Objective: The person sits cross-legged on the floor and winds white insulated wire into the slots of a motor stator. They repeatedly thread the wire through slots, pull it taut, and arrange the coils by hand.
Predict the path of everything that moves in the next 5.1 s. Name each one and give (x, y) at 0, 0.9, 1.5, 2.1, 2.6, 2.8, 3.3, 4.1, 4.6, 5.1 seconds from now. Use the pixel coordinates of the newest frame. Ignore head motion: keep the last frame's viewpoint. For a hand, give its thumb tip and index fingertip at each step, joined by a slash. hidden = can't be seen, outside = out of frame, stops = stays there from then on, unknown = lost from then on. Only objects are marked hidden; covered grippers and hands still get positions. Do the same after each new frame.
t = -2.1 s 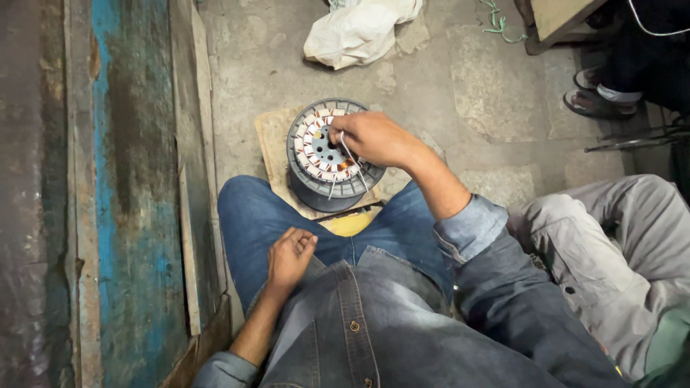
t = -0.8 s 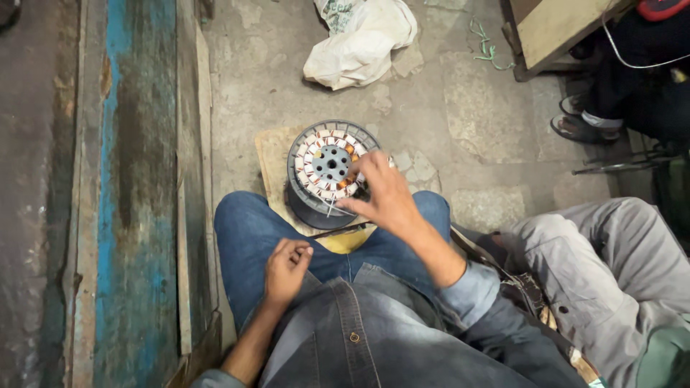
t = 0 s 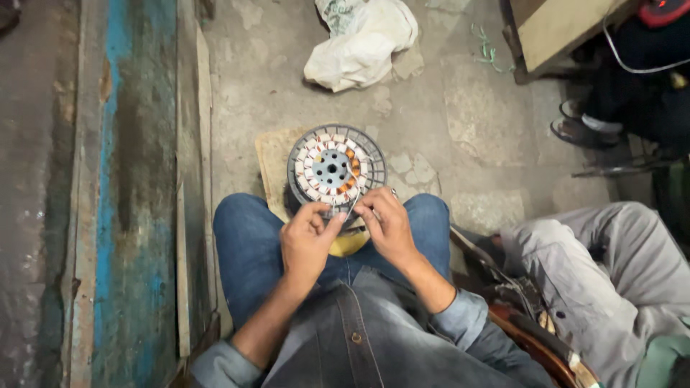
white insulated wire: (355, 198) (380, 220) (403, 247) (368, 232) (379, 263) (346, 217) (341, 201) (364, 222) (367, 237) (370, 234)
left hand: (340, 217)/(328, 215) (340, 212)/(339, 208) (337, 223)/(332, 211) (331, 216)/(335, 203) (372, 258)/(373, 245) (367, 273)/(364, 264) (362, 253)/(353, 228) (353, 237)/(351, 239) (353, 241)/(352, 244) (352, 240)/(351, 238)
right hand: (359, 209)/(361, 206) (443, 254)/(447, 257) (450, 274)/(455, 273) (371, 240)/(374, 260) (378, 277)/(381, 287) (411, 248)/(412, 253) (384, 255)/(379, 247) (370, 233)/(366, 225) (367, 235)/(362, 230) (373, 231)/(370, 226)

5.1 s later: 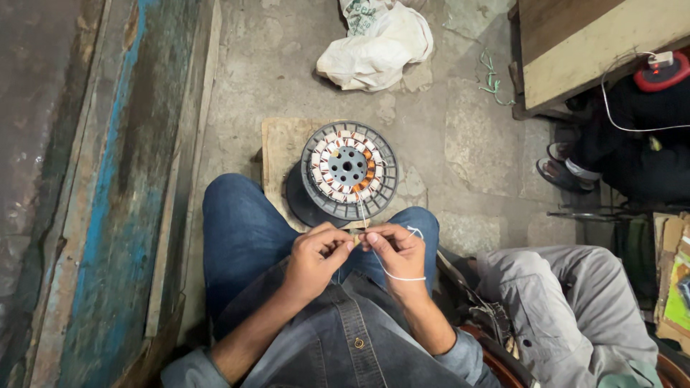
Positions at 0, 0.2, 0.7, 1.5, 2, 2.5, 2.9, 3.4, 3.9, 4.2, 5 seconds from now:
white insulated wire: (369, 239) (368, 237) (368, 233) (356, 232) (364, 216) (357, 240) (344, 232) (329, 234) (325, 232) (324, 233) (320, 217)
left hand: (352, 243)/(350, 240) (353, 243)/(352, 241) (358, 252)/(356, 249) (345, 239)/(340, 241) (356, 236)/(348, 227) (361, 245)/(371, 225) (332, 257)/(344, 267) (313, 243)/(321, 252) (311, 238)/(318, 247) (308, 238)/(318, 246) (307, 223)/(320, 232)
right hand: (372, 236)/(369, 231) (373, 235)/(371, 231) (370, 233)/(368, 229) (370, 231)/(371, 225) (389, 214)/(388, 205) (381, 166)/(369, 156) (388, 162)/(373, 150) (385, 164)/(363, 158) (361, 165)/(359, 163) (355, 164)/(348, 158) (356, 192)/(353, 183)

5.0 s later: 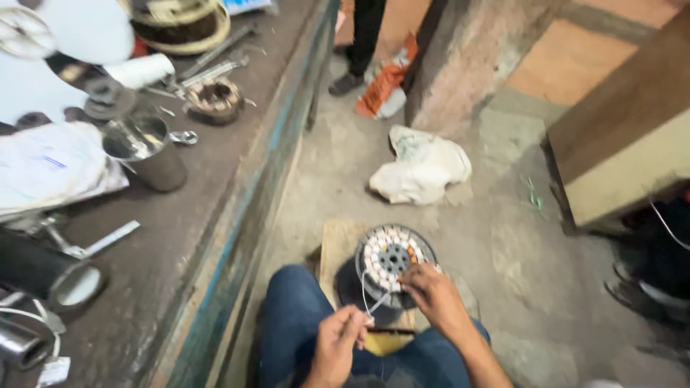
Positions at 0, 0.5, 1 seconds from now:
left hand: (358, 314)/(369, 325) (355, 303)/(363, 316) (349, 309)/(355, 318)

